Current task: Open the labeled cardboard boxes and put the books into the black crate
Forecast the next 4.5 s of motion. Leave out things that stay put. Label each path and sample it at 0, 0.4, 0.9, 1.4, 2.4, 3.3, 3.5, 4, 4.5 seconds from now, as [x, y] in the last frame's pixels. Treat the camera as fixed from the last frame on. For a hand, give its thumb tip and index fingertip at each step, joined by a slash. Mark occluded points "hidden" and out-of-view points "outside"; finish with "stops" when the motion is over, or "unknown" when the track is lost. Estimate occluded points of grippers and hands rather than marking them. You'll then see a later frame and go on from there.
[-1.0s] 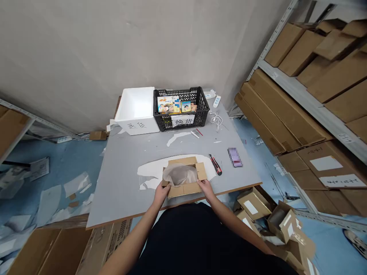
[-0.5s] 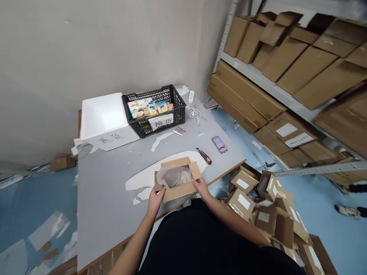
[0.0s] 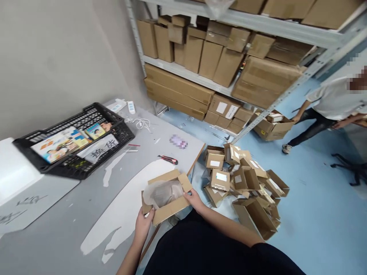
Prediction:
open cardboard box with packing wrap: [166, 196] [192, 180] [240, 161] [260, 148] hidden hidden hidden hidden hidden
left hand: [154, 208]/[150, 205] [182, 187]/[179, 184] [228, 159]/[227, 160] [250, 151]/[243, 149] [215, 157]/[210, 156] [151, 230]/[147, 225] [144, 249]/[139, 245] outside outside
right hand: [183, 193]/[183, 190] [207, 182]/[207, 179] [252, 168]/[250, 170] [278, 156]/[274, 157] unknown

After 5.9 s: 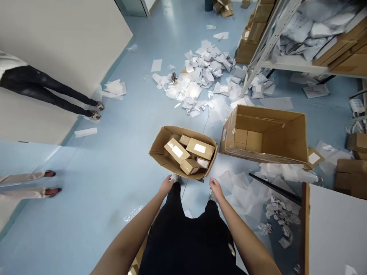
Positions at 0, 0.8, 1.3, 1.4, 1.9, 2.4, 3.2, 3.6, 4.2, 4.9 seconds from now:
large sealed cardboard box with white labels: [177, 150] [175, 150] [176, 152] [174, 150] [163, 152] [177, 175] outside outside outside outside
left hand: [173, 180]/[172, 176] [166, 145]/[164, 142] [168, 146]/[166, 144] [166, 145]/[163, 143] [147, 150]/[146, 147] [149, 172]/[151, 162] outside/[344, 268] outside outside outside
right hand: [209, 181]/[208, 179] [185, 155]/[187, 156] [184, 154]/[185, 154] [182, 153]/[184, 153] [176, 162]/[182, 160] [200, 198]/[211, 192] outside outside outside outside

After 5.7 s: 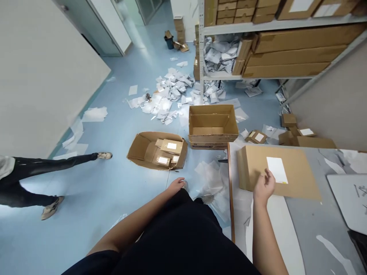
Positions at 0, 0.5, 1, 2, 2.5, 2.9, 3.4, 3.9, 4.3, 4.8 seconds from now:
large sealed cardboard box with white labels: [171, 147] [171, 147] [171, 147] [171, 146] [170, 147] [160, 146] [145, 150] [150, 159] [203, 212] outside
right hand: [263, 175]/[266, 170] [177, 171]/[180, 169] [159, 157]/[161, 158] [177, 148]/[181, 148] [176, 146]/[180, 146] [167, 149]/[173, 148] [161, 153]/[168, 150] [164, 182]/[178, 178] outside outside

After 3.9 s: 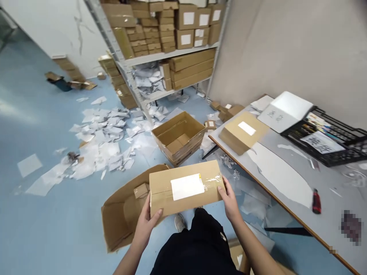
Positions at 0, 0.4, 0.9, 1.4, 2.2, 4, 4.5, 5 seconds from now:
large sealed cardboard box with white labels: [186, 188] [257, 174] [298, 161] [286, 154] [276, 152] hidden hidden hidden
left hand: [161, 208]/[151, 192] [235, 189]/[219, 170] [288, 155]/[272, 151] [284, 152]/[270, 148] [267, 156]/[256, 155] [135, 216]/[133, 217] unknown
right hand: [220, 188]/[222, 176] [310, 185]/[302, 173] [321, 141]/[313, 140] [292, 129]/[286, 132] [289, 133]/[285, 132] [157, 191]/[156, 192] [146, 189]/[148, 186] [145, 196]/[148, 190]

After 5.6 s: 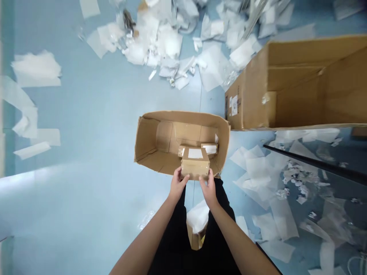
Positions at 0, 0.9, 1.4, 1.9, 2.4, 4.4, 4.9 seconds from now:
small taped cardboard box with white labels: [195, 163] outside outside outside outside outside outside
right hand: [200, 177]/[208, 166] outside unknown

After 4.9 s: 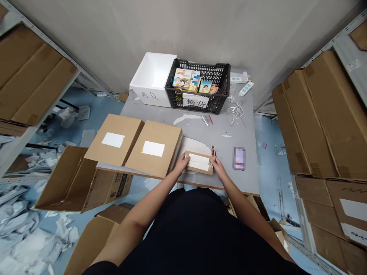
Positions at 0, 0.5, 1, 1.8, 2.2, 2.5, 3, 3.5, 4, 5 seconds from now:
left hand: [190, 156]/[189, 153] [185, 160]/[183, 157] [186, 157]/[182, 153] [185, 162]/[184, 158] [184, 155]/[183, 152] [185, 162]/[184, 159] [184, 160]/[182, 157] [186, 164]/[186, 164] [187, 167]/[184, 163] [186, 169]/[183, 161]
right hand: [211, 159]/[211, 156] [209, 167]/[209, 163] [208, 160]/[209, 154] [208, 167]/[211, 160] [211, 162]/[210, 159] [206, 167]/[210, 160] [209, 166]/[212, 161] [219, 173]/[221, 164] [208, 168]/[206, 162] [212, 173]/[212, 165]

